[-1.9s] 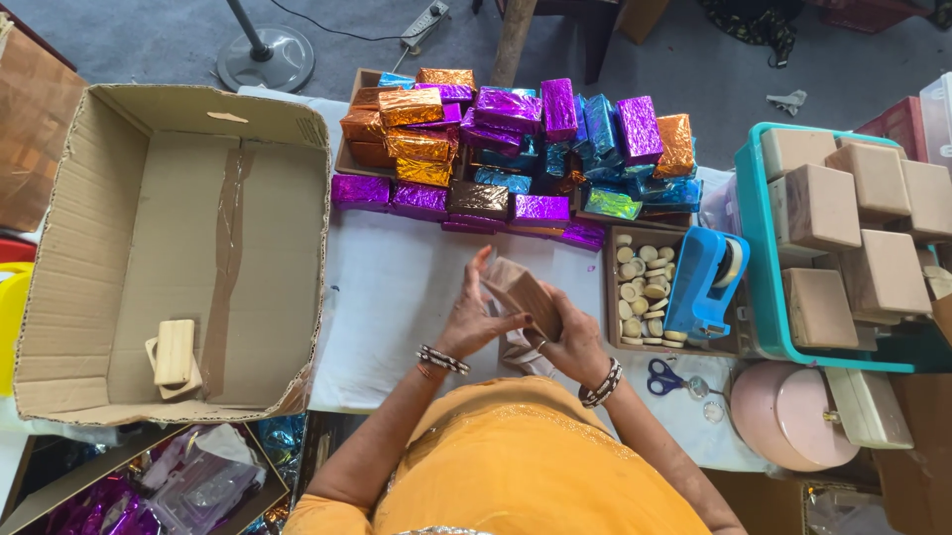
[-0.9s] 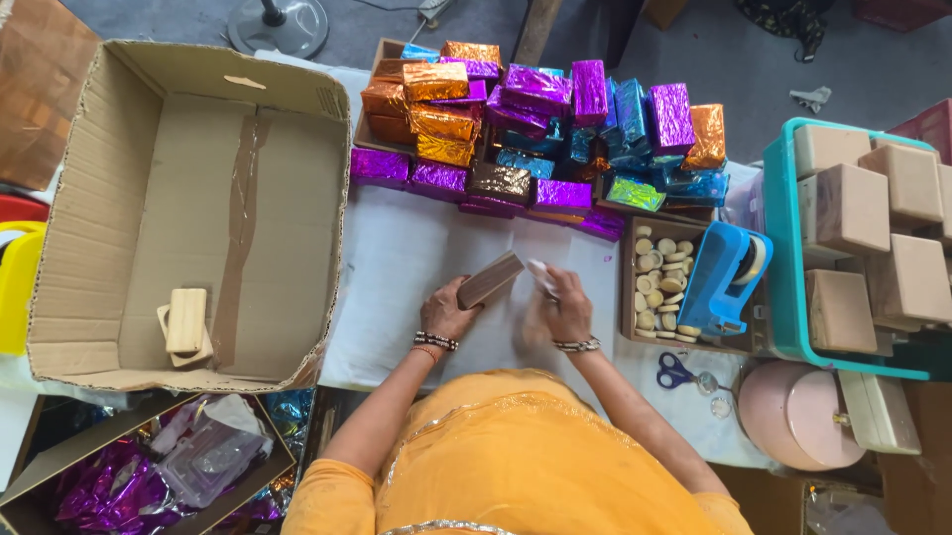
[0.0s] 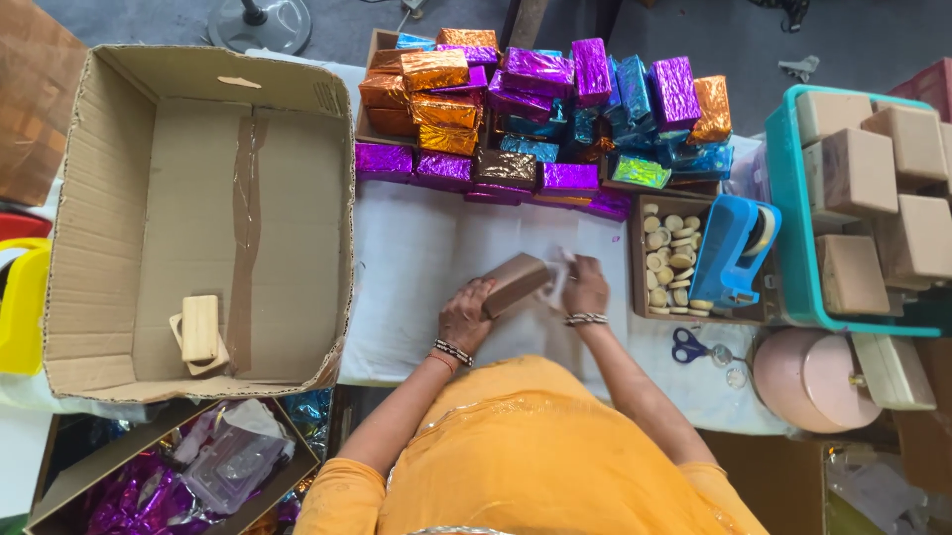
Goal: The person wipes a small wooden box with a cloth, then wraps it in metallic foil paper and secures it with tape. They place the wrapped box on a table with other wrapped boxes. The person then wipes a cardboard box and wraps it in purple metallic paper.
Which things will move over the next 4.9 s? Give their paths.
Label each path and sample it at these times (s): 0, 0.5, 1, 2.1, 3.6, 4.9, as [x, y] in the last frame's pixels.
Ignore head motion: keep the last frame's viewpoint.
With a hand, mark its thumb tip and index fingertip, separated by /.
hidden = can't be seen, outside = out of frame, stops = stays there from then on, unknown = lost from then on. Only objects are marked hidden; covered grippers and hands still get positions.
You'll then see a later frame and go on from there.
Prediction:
small brown wooden box: [515, 282] [528, 295] [521, 265] [534, 274] stops
pale pink cloth: [558, 278] [580, 305] [583, 302] [582, 311] [586, 308] [590, 282]
left hand: [492, 313]/[489, 282] [513, 330]/[507, 284] [497, 305]/[501, 257] [486, 344]/[478, 302] [468, 363]/[462, 351] [206, 451]/[171, 461]
right hand: [571, 266]/[572, 255] [572, 324]/[591, 299] [576, 320]/[594, 295] [575, 334]/[596, 303] [594, 317]/[583, 291] [602, 297]/[596, 265]

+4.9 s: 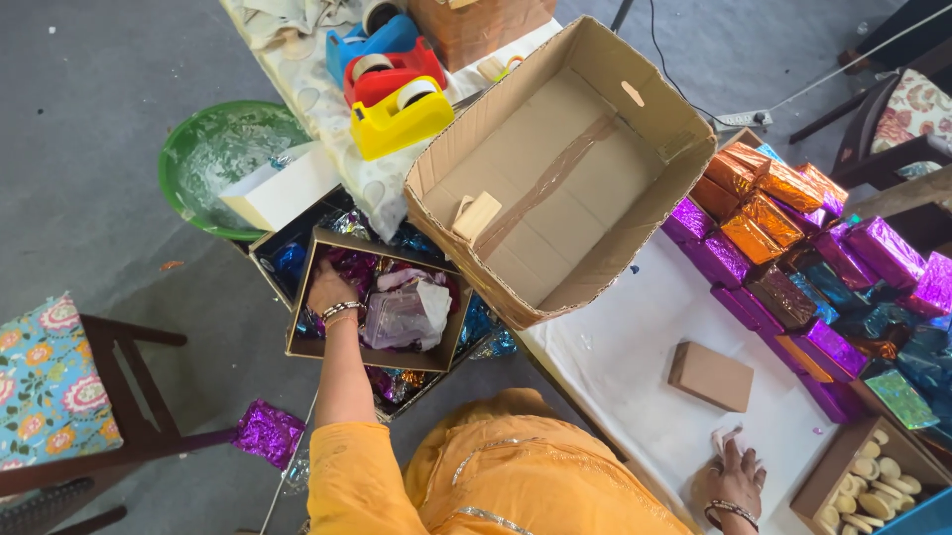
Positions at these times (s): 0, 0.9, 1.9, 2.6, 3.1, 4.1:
pale pink cloth: [724, 443] [726, 446] outside outside stops
purple metallic foil sheet: [347, 272] [368, 238] [599, 382] outside [728, 516] [675, 380]
left hand: [349, 278]/[327, 262] [380, 225]/[370, 223] [613, 333]/[618, 332] [761, 531]/[761, 526] outside/[764, 488] [677, 348]/[686, 339]
right hand: [715, 466]/[732, 436] [713, 465]/[731, 440] outside [712, 534]/[717, 499] [714, 500]/[708, 491] [716, 401]/[715, 389]

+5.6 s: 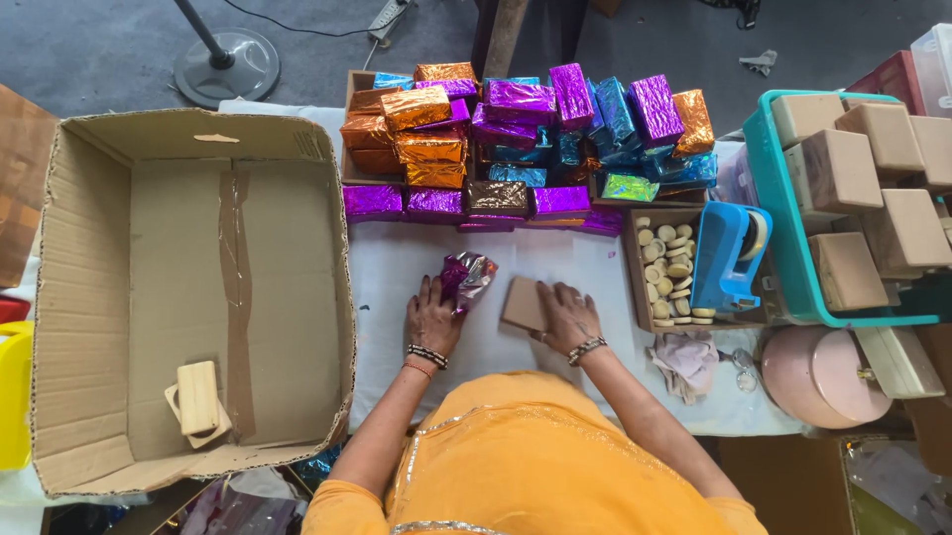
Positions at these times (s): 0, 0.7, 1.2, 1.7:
small brown wooden box: [525, 305] [552, 307] stops
purple metallic foil sheet: [467, 279] [504, 273] [503, 301] [513, 321]
left hand: [463, 316]/[454, 299] [515, 310]/[519, 279] [507, 322]/[493, 320] [516, 313]/[511, 292]
right hand: [533, 339]/[543, 283] [555, 339]/[576, 291] [557, 341]/[576, 292] [548, 322]/[565, 289]

